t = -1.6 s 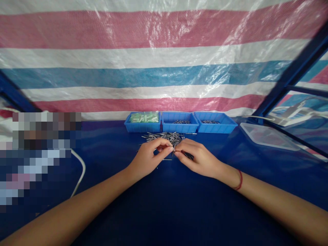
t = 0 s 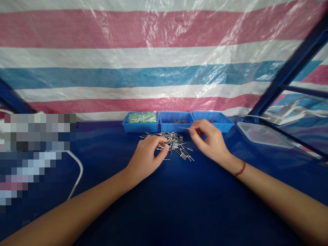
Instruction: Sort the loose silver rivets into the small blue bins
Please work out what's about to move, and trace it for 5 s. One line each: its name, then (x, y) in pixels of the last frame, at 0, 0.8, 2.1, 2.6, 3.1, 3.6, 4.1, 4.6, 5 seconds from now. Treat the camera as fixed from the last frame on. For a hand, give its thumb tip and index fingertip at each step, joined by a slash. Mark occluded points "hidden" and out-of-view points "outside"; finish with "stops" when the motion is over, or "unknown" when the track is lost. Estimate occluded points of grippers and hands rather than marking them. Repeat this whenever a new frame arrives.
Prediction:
silver rivet: hidden hidden (173, 148) (172, 148) (204, 122) hidden hidden hidden hidden
left hand: (167, 148)/(168, 145) (168, 152)/(167, 155) (170, 150)/(171, 150) (170, 150)/(170, 145) (170, 155)/(176, 154) (173, 158)/(176, 158) (169, 154)/(168, 156) (171, 152)/(167, 155) (173, 156)/(170, 150)
right hand: (193, 130)/(191, 132) (180, 146)/(176, 144) (177, 149)/(175, 150) (175, 148)/(174, 151) (206, 117)/(205, 124) (203, 120)/(196, 129) (194, 125)/(190, 135) (176, 152)/(172, 153) (176, 149)/(174, 151)

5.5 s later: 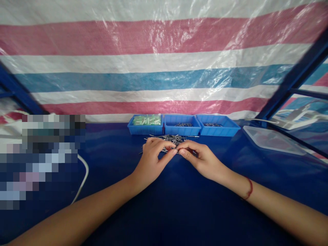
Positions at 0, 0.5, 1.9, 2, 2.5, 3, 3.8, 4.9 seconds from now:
silver rivet: (177, 149) (177, 149) (208, 124) hidden hidden hidden hidden hidden
silver rivet: hidden hidden hidden hidden hidden (176, 152) (178, 151) (197, 123)
left hand: (175, 151)/(175, 149) (173, 149)/(174, 150) (171, 153)/(175, 153) (170, 153)/(173, 153) (168, 154)/(166, 157) (173, 152)/(174, 155) (175, 155)/(177, 153) (174, 153)/(176, 150)
right hand: (178, 150)/(175, 153) (179, 151)/(177, 152) (213, 121)/(210, 123) (215, 121)/(210, 122) (191, 136)/(189, 142) (179, 155)/(176, 156) (181, 152)/(179, 152) (196, 131)/(192, 134)

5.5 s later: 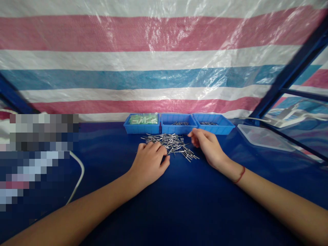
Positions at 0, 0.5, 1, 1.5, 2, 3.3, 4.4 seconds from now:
silver rivet: hidden (170, 152) (173, 148) (173, 148) (177, 147) hidden hidden
left hand: (168, 156)/(165, 157) (168, 152)/(167, 154) (170, 149)/(169, 151) (169, 149)/(169, 151) (170, 149)/(172, 151) (166, 149)/(169, 149) (172, 150)/(173, 152)
right hand: (193, 129)/(188, 137) (175, 154)/(171, 155) (176, 151)/(169, 150) (175, 150)/(171, 149) (179, 149)/(178, 150) (186, 142)/(182, 141) (174, 155)/(174, 155)

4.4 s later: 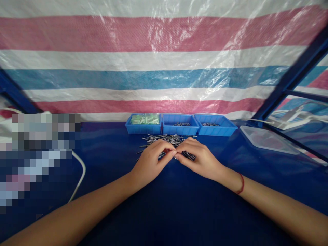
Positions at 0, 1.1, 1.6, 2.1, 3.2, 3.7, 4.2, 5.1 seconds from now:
left hand: (174, 151)/(174, 153) (173, 150)/(173, 151) (164, 156)/(163, 157) (168, 152)/(168, 155) (173, 152)/(175, 152) (172, 150)/(174, 150) (171, 148)/(174, 148) (172, 150)/(173, 151)
right hand: (176, 156)/(176, 156) (183, 148)/(183, 152) (213, 122)/(213, 119) (179, 152)/(177, 149) (177, 153)/(177, 155) (178, 152)/(178, 153) (182, 151)/(182, 151) (186, 143)/(184, 143)

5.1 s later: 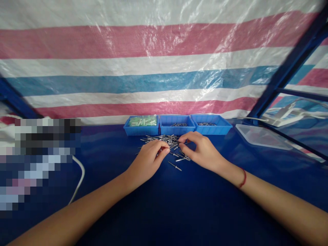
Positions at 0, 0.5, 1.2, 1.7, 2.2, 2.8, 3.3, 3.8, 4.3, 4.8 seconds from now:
silver rivet: hidden hidden hidden hidden hidden (175, 155) (172, 151) (171, 150) (179, 137) hidden
left hand: (168, 150)/(169, 151) (170, 153)/(172, 153) (168, 151)/(168, 150) (170, 153)/(167, 147) (172, 162)/(174, 159) (169, 153)/(171, 155) (169, 152)/(171, 152) (167, 150)/(169, 151) (168, 152)/(170, 143) (161, 153)/(161, 151)
right hand: (182, 143)/(180, 143) (175, 149)/(174, 151) (176, 150)/(174, 151) (178, 143)/(177, 149) (213, 119)/(209, 123) (175, 157)/(175, 159) (172, 155)/(170, 160) (174, 151)/(171, 154) (187, 138)/(183, 139) (209, 121)/(207, 115)

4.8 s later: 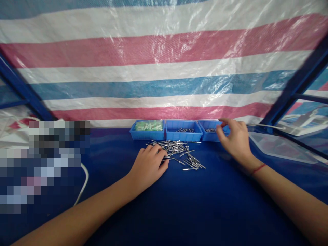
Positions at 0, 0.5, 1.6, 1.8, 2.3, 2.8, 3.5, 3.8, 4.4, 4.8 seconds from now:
silver rivet: hidden hidden (179, 158) (179, 157) (177, 152) (210, 129) hidden hidden hidden hidden
left hand: (167, 159)/(167, 157) (169, 158)/(169, 159) (178, 161)/(179, 162) (177, 161)/(178, 161) (174, 160)/(175, 153) (183, 176)/(192, 174) (174, 157)/(179, 155) (173, 155)/(179, 154) (177, 160)/(179, 160) (174, 158)/(175, 158)
right hand: (218, 127)/(216, 121) (191, 150)/(187, 148) (183, 157)/(181, 159) (182, 157)/(180, 158) (182, 154)/(181, 160) (215, 123)/(210, 131) (185, 153)/(183, 153) (182, 154)/(181, 157) (182, 155)/(179, 157) (182, 157)/(180, 160)

